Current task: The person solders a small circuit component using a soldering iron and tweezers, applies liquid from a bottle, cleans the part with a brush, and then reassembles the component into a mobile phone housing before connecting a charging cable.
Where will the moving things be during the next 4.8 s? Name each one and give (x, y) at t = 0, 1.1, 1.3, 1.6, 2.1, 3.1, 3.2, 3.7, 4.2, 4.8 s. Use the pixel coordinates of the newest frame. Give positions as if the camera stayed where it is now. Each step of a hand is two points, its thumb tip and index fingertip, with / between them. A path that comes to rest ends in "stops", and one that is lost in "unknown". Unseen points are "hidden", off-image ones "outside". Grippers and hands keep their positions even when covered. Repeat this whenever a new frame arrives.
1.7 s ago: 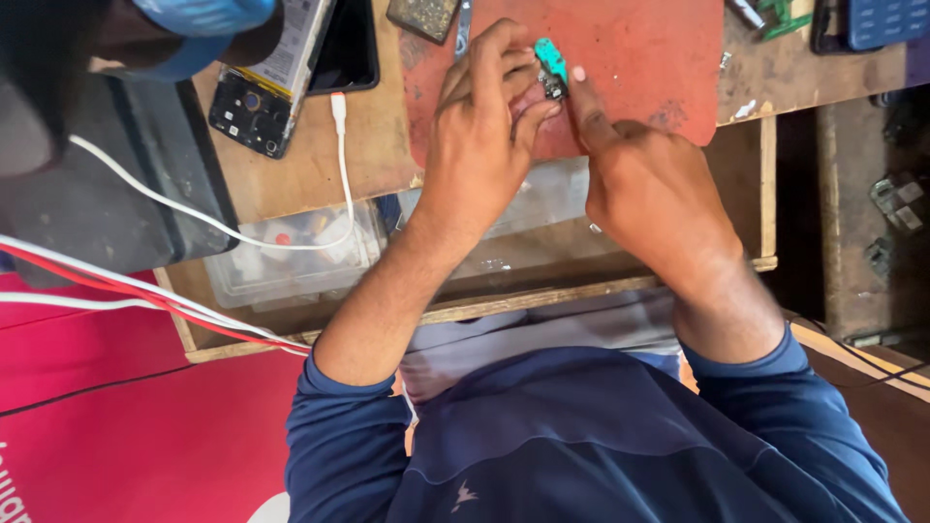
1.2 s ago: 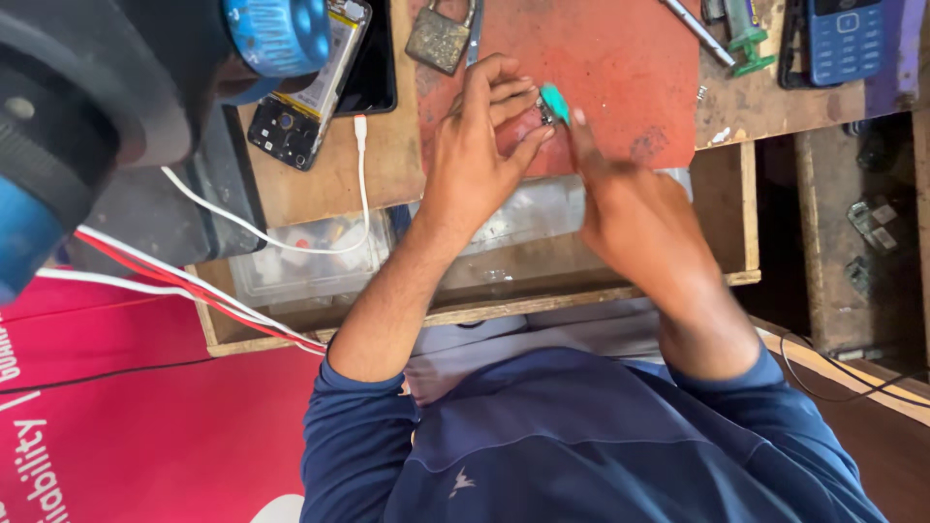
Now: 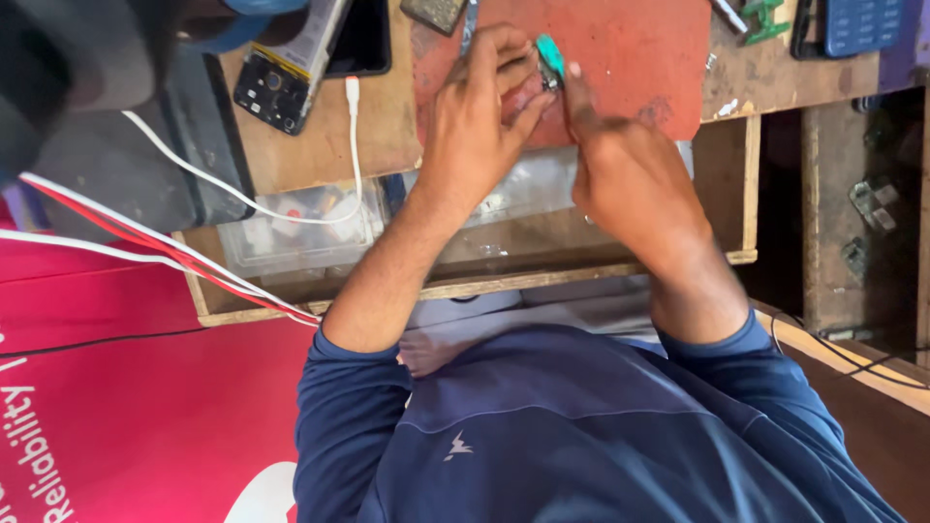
teal toothbrush: (561, 71) (558, 64) (573, 96) (568, 69) (564, 89) (589, 96) (582, 96) (581, 98) (571, 101) (593, 90)
small circuit board: (548, 76) (547, 74) (547, 66) (551, 66) (546, 61) (551, 100) stops
left hand: (546, 100)/(513, 41) (548, 93)/(525, 23) (547, 88)/(520, 10) (547, 92)/(517, 12) (553, 98)/outside (540, 114)/(535, 97) (538, 112)/(532, 99) (526, 114)/(529, 101) (532, 99)/(529, 81) (535, 123)/(538, 88)
right hand: (603, 169)/(585, 79) (600, 178)/(588, 82) (601, 185)/(591, 86) (598, 174)/(587, 77) (604, 161)/(581, 75) (616, 167)/(601, 101) (603, 174)/(586, 106) (595, 186)/(587, 108) (611, 175)/(586, 105) (613, 169)/(602, 95)

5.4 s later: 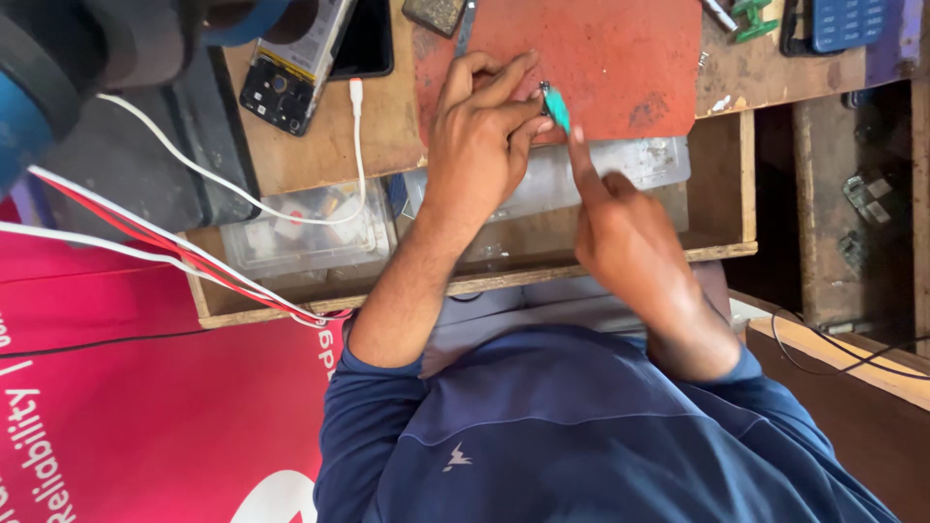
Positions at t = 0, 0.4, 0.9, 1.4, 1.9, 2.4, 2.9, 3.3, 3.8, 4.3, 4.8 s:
teal toothbrush: (565, 125) (569, 124) (570, 122) (569, 127) (614, 173) (609, 115) (575, 121) (637, 137) (582, 94) (585, 137) (643, 127)
left hand: (541, 124)/(541, 100) (541, 127)/(521, 97) (543, 126)/(540, 86) (545, 118)/(535, 88) (512, 121)/(544, 91) (534, 133)/(538, 109) (534, 137)/(549, 109) (524, 127)/(546, 83) (546, 121)/(545, 112) (549, 123)/(549, 116) (541, 120)/(547, 91)
right hand: (590, 205)/(580, 125) (592, 202)/(578, 119) (587, 212)/(583, 130) (590, 223)/(583, 142) (641, 240)/(621, 174) (620, 182)/(617, 111) (592, 204)/(588, 129) (643, 203)/(639, 140) (593, 183)/(587, 108) (594, 230)/(588, 150) (787, 76)/(795, 56)

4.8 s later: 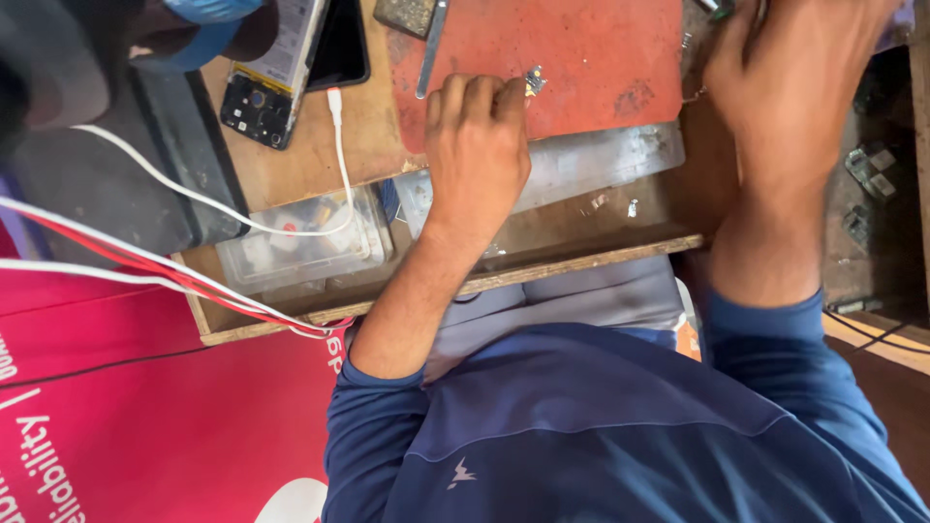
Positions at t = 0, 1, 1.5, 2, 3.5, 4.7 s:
teal toothbrush: (607, 98) (752, 52) (752, 52) (752, 52) hidden hidden
small circuit board: (533, 81) (529, 201) (603, 260) (625, 337) (540, 226) (544, 264)
opened smartphone with exposed battery: (275, 62) (275, 62) (299, 67) (295, 66) (534, 274) (554, 309)
left hand: (517, 108)/(520, 78) (526, 215)/(500, 209) (336, 88)/(262, 58) (316, 82)/(255, 55) (513, 230)/(529, 251) (540, 286)/(546, 273)
right hand: (760, 38)/(765, 17) (545, 195)/(548, 185) (615, 271)/(646, 254) (640, 335)/(671, 322) (563, 221)/(558, 215) (557, 264)/(561, 270)

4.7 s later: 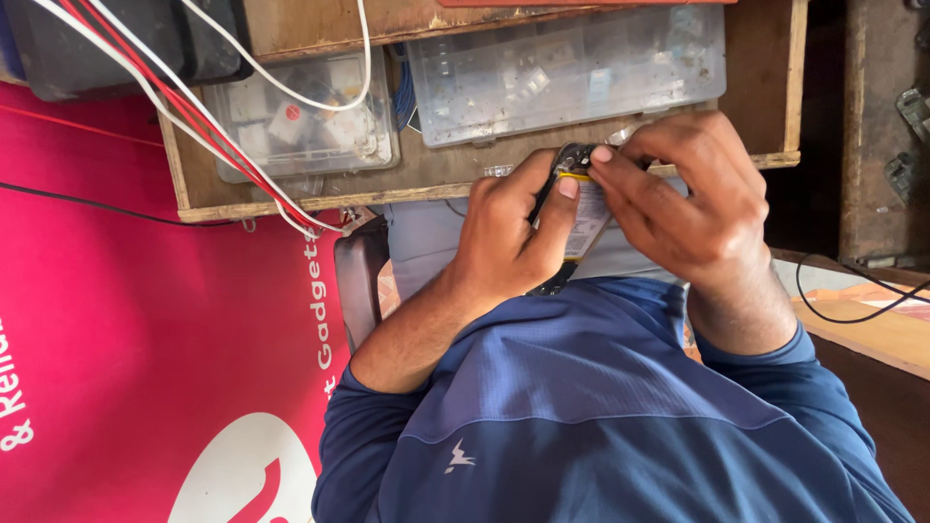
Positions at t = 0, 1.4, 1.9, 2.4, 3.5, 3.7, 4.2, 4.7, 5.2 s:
small circuit board: (580, 155) (584, 175) (592, 207) (610, 220) (595, 195) (595, 193) (610, 225) (603, 180) (608, 193)
opened smartphone with exposed battery: (578, 218) (588, 219) (600, 234) (614, 233) (601, 241) (604, 241) (613, 237) (605, 235) (612, 239)
left hand: (571, 182)/(578, 172) (586, 199)/(583, 182) (577, 213)/(570, 212) (595, 232)/(588, 212) (590, 210)/(597, 172) (589, 211)/(595, 176) (605, 235)/(596, 209) (587, 208)/(597, 143) (596, 217)/(601, 154)
right hand: (595, 156)/(602, 155) (601, 192)/(605, 173) (614, 207)/(628, 178) (622, 225)/(638, 184) (605, 208)/(617, 201) (598, 207)/(612, 198) (622, 225)/(628, 191) (616, 184)/(631, 178) (633, 188)/(636, 190)

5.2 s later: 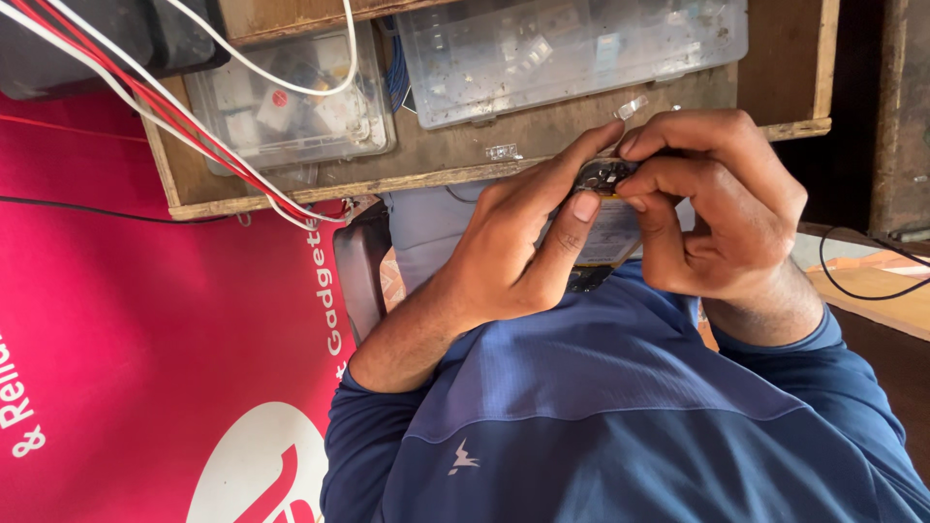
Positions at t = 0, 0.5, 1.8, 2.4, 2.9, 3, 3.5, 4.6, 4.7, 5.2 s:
small circuit board: (606, 174) (598, 182) (602, 186) (599, 196) (605, 211) (605, 210) (611, 218) (612, 226) stops
left hand: (593, 201)/(598, 130) (593, 200)/(593, 141) (594, 207)/(593, 135) (592, 211)/(581, 134) (601, 218)/(586, 147) (601, 217)/(589, 147) (612, 224)/(596, 159) (616, 225)/(612, 172) stops
right hand: (634, 167)/(636, 170) (626, 199)/(631, 182) (642, 174)/(632, 186) (630, 202)/(639, 158) (615, 216)/(622, 181) (614, 213)/(623, 182) (624, 217)/(629, 190) (631, 221)/(627, 198) (628, 222)/(627, 198) (629, 214)/(630, 202)

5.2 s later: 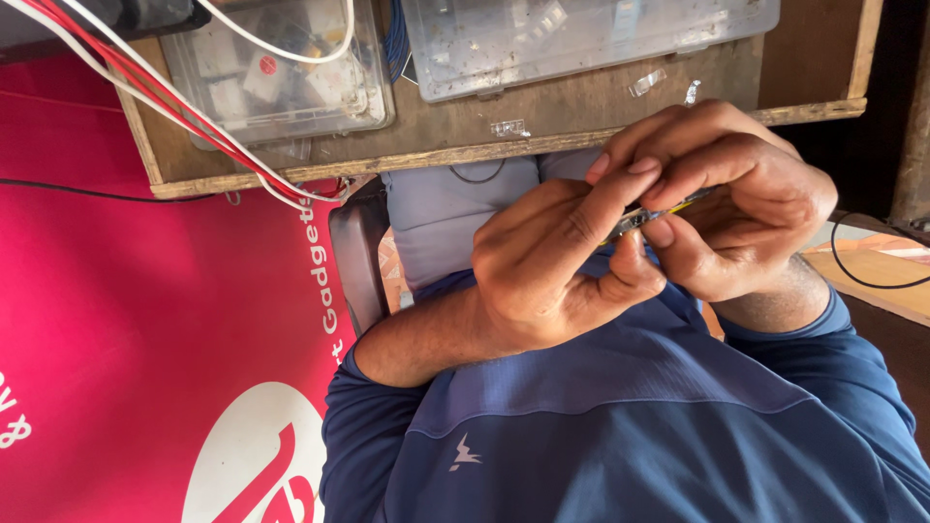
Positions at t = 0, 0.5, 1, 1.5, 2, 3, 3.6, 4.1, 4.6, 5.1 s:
small circuit board: (634, 219) (637, 227) (636, 228) (640, 237) (645, 244) (642, 196) (651, 198) (662, 216) (654, 199) (471, 139)
opened smartphone with exposed battery: (650, 216) (656, 226) (649, 229) (651, 236) (650, 244) (657, 213) (657, 226) (682, 217) (678, 203) (499, 212)
left hand: (641, 220)/(638, 164) (635, 228)/(634, 171) (646, 226)/(639, 172) (656, 238)/(645, 182) (662, 244)/(655, 189) (630, 219)/(625, 123) (624, 220)/(631, 121) (638, 230)/(655, 135) (628, 213)/(645, 130) (463, 155)/(483, 128)
right hand: (652, 205)/(652, 191) (659, 221)/(660, 201) (656, 221)/(657, 201) (660, 228)/(663, 207) (661, 231)/(666, 217) (669, 215)/(660, 168) (660, 213)/(668, 165) (652, 221)/(676, 186) (655, 198)/(679, 169) (639, 182)/(621, 191)

